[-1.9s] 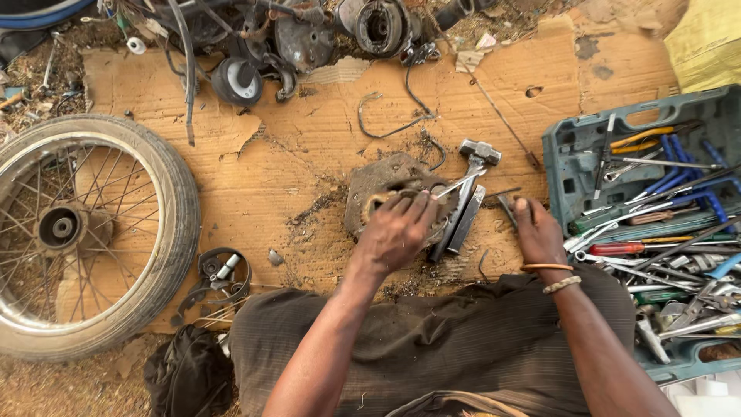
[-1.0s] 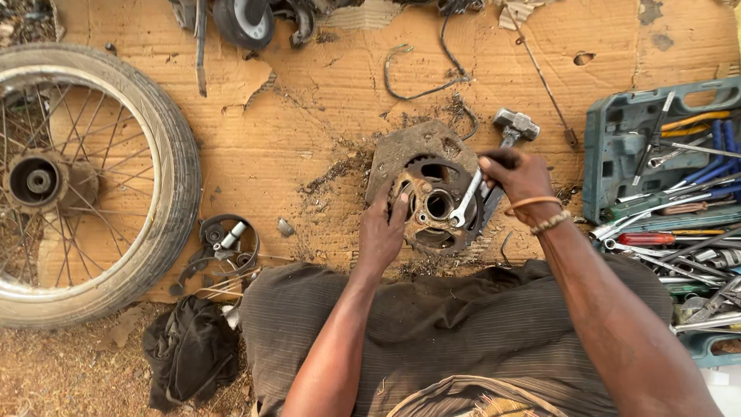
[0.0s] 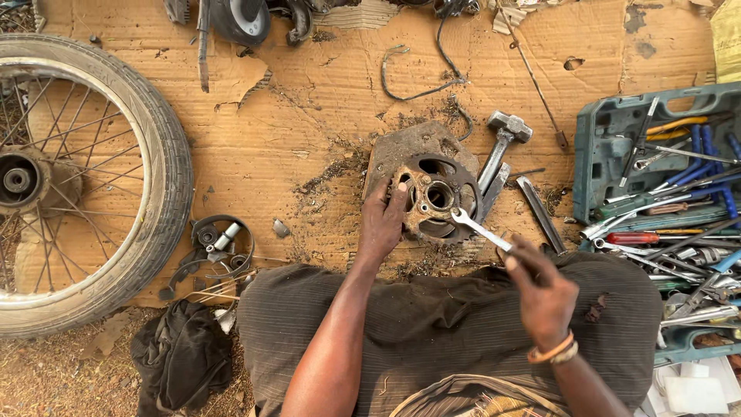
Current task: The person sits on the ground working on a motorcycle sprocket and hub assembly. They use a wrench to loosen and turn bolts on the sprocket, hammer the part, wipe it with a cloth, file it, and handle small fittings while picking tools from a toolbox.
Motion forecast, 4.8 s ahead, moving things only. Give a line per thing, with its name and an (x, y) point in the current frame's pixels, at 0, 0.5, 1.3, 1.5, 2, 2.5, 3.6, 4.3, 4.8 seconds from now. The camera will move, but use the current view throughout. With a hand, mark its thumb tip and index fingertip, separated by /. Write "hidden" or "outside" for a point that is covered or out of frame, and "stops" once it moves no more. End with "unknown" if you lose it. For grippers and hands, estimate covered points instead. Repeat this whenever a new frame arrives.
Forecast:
silver open-end wrench: (484, 232) (474, 217) (457, 190) (464, 196) (480, 210) (454, 233) (467, 276) (445, 281) (447, 281)
left hand: (404, 187)/(391, 174) (406, 189)/(395, 177) (407, 188)/(394, 175) (406, 188)/(397, 172) (408, 188)/(396, 172) (404, 187)/(396, 175) (424, 216)/(441, 205) (429, 222)/(434, 208) (441, 227)/(435, 202)
right hand: (511, 263)/(513, 250) (399, 191)/(403, 149) (451, 156)/(450, 140) (394, 243)/(396, 230) (506, 198)/(514, 184) (437, 295)/(438, 284) (458, 236)/(446, 240) (432, 243)/(428, 233) (432, 241)/(429, 236)

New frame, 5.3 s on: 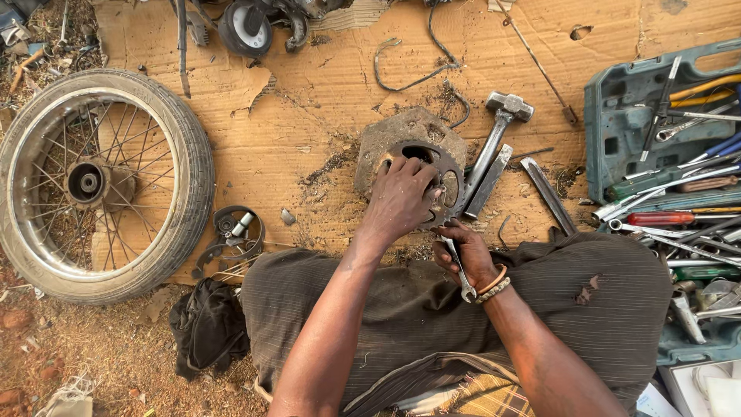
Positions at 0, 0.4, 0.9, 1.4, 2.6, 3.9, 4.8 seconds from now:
silver open-end wrench: (459, 269) (470, 267) (495, 209) (451, 196) (539, 235) (512, 166) (477, 169)
left hand: (436, 192)/(432, 174) (389, 181)/(382, 171) (377, 221)/(377, 213) (386, 218)/(384, 202) (393, 208)/(399, 205) (381, 189)/(371, 165) (391, 200)/(386, 174)
right hand: (444, 228)/(442, 226) (476, 213)/(479, 204) (479, 194)/(487, 187) (468, 195)/(472, 186) (535, 196)/(528, 195) (529, 155)/(541, 149) (492, 153)/(502, 146)

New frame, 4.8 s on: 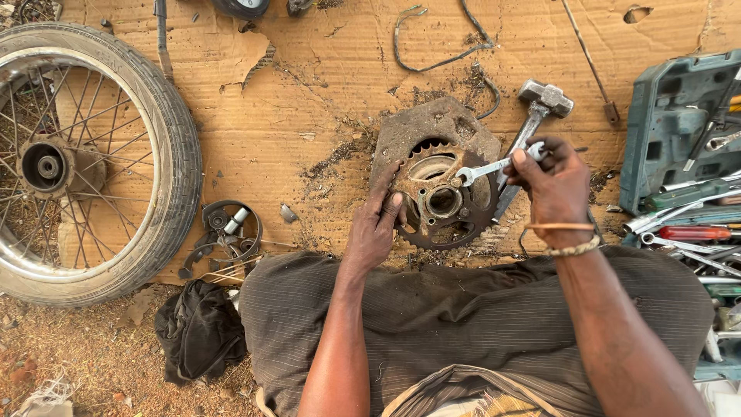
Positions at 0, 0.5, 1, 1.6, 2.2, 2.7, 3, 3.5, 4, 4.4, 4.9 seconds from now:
rusty sprocket and hub assembly: (441, 195) (444, 194) (445, 193) (445, 192) (444, 192) (439, 198) (430, 204) (443, 171) (451, 192) (431, 206) (462, 240)
silver open-end wrench: (498, 166) (492, 179) (488, 163) (489, 163) (482, 161) (487, 154) (472, 165) (470, 106) (481, 145) (474, 206) (535, 249)
left hand: (403, 197)/(397, 166) (404, 188)/(396, 158) (406, 190)/(400, 161) (408, 187)/(403, 155) (404, 183)/(398, 154) (467, 143)/(457, 117) (446, 158)/(441, 153) (453, 182)/(442, 162) (479, 221)/(475, 203) (456, 210)/(389, 171) (471, 262)/(396, 218)
right hand: (518, 151)/(528, 142) (511, 182)/(514, 177) (509, 150)/(510, 148) (511, 155)/(510, 151) (505, 135)/(522, 116) (528, 187)/(539, 171) (530, 202)/(528, 194) (480, 144)/(511, 104) (471, 155)/(467, 139) (467, 211)/(462, 198) (544, 259)/(555, 250)

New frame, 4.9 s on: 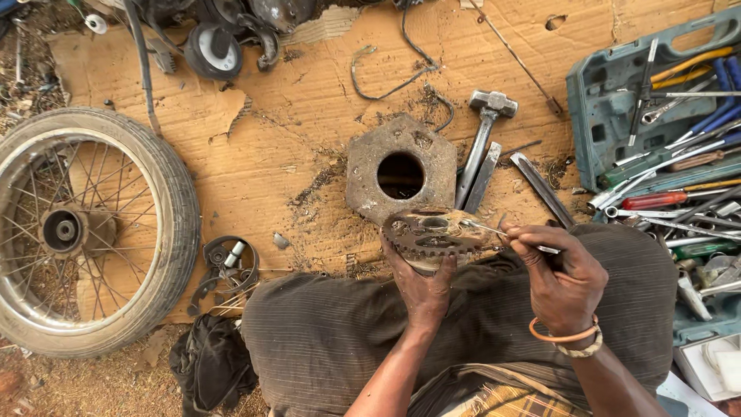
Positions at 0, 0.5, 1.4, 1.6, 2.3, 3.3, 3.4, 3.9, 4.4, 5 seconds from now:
rusty sprocket and hub assembly: (438, 236) (434, 238) (434, 238) (439, 238) (405, 186) (412, 177) (414, 177) (413, 172) (417, 168) (420, 173)
silver open-end wrench: (507, 235) (488, 249) (496, 240) (501, 236) (467, 164) (463, 146) (463, 143) (463, 135) (469, 134) (473, 135)
thick flat steel bar: (482, 178) (482, 178) (482, 178) (482, 178) (482, 178) (484, 177) (485, 176) (479, 183) (543, 134) (708, 123)
left hand: (455, 258)/(384, 231) (458, 260)/(388, 232) (455, 261)/(392, 231) (459, 258)/(388, 231) (433, 191)/(355, 189) (444, 156)/(420, 155) (447, 153)/(429, 151) (442, 154)/(411, 149) (453, 147)/(427, 151) (455, 151)/(426, 153)
right hand: (517, 243)/(525, 233) (514, 272)/(519, 276) (507, 247)/(514, 238) (509, 248)/(514, 239) (470, 172)/(475, 164) (453, 202)/(484, 179) (456, 200)/(478, 187) (453, 191)/(461, 178) (529, 164)/(550, 129) (583, 153)/(612, 118)

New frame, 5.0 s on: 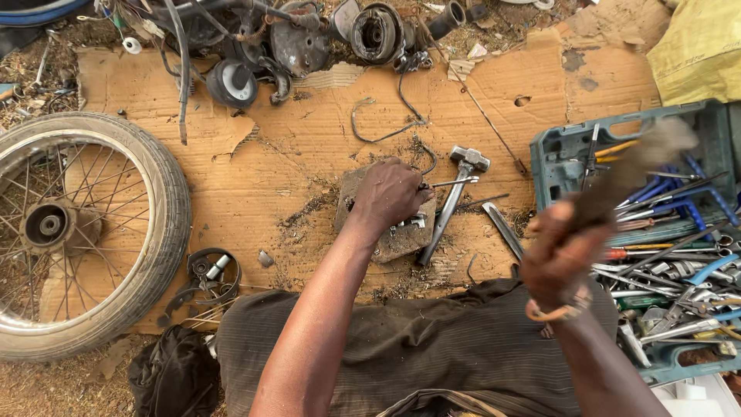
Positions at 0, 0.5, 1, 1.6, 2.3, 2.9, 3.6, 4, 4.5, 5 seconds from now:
rusty sprocket and hub assembly: (402, 211) (402, 211) (401, 213) (396, 216) (394, 207) (396, 211) (399, 224) (410, 229) (413, 228) (418, 226)
silver open-end wrench: (450, 182) (451, 183) (446, 187) (442, 191) (431, 171) (419, 186) (429, 216) (429, 218) (444, 266) (450, 244)
thick flat steel bar: (619, 180) (493, 187) (498, 183) (671, 145) (559, 204) (494, 214) (454, 221) (428, 226) stops
left hand: (434, 194)/(409, 193) (432, 192)/(408, 198) (424, 192)/(410, 198) (413, 194)/(397, 206) (399, 192)/(392, 186) (403, 201)/(396, 195) (369, 214)/(345, 195) (382, 214)/(364, 201) (384, 211)/(374, 204) (389, 211)/(378, 201)
right hand: (539, 204)/(562, 178) (490, 196)/(496, 186) (489, 207)/(504, 207) (581, 202)/(579, 197) (516, 236)/(516, 236) (479, 227)/(488, 228) (441, 197)/(449, 197) (437, 199)/(442, 190) (463, 287)/(467, 288) (469, 246)/(480, 241)

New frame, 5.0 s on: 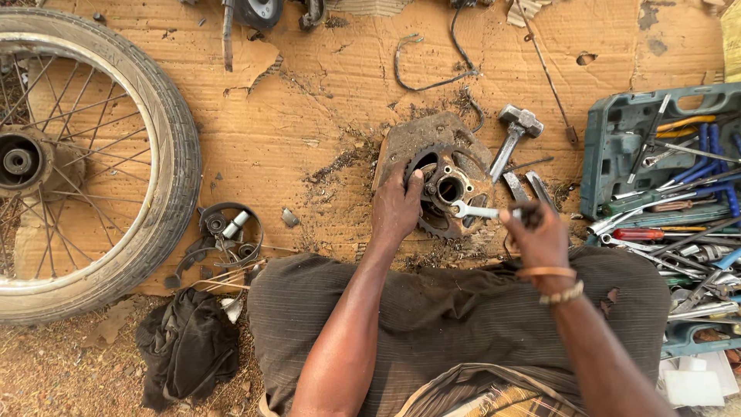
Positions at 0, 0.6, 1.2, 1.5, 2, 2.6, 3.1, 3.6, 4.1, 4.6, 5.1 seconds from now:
silver open-end wrench: (480, 212) (476, 227) (472, 243) (485, 208) (478, 220) (469, 236) (445, 189) (387, 252) (390, 258) (394, 265) (451, 247)
left hand: (419, 172)/(404, 159) (410, 173)/(414, 163) (409, 170)/(407, 168) (409, 169)/(403, 166) (401, 175)/(403, 171) (408, 166)/(401, 164) (405, 173)/(402, 171) (406, 167)/(399, 159) (407, 163)/(399, 157) stops
right hand: (501, 216)/(511, 211) (402, 187)/(403, 169) (482, 284)/(479, 272) (517, 217)/(522, 194) (412, 152)/(412, 130) (482, 274)/(488, 255) (431, 141)/(428, 132) (442, 270)/(448, 260) (360, 242)/(382, 241) (406, 265)/(401, 257) (455, 244)/(457, 242)

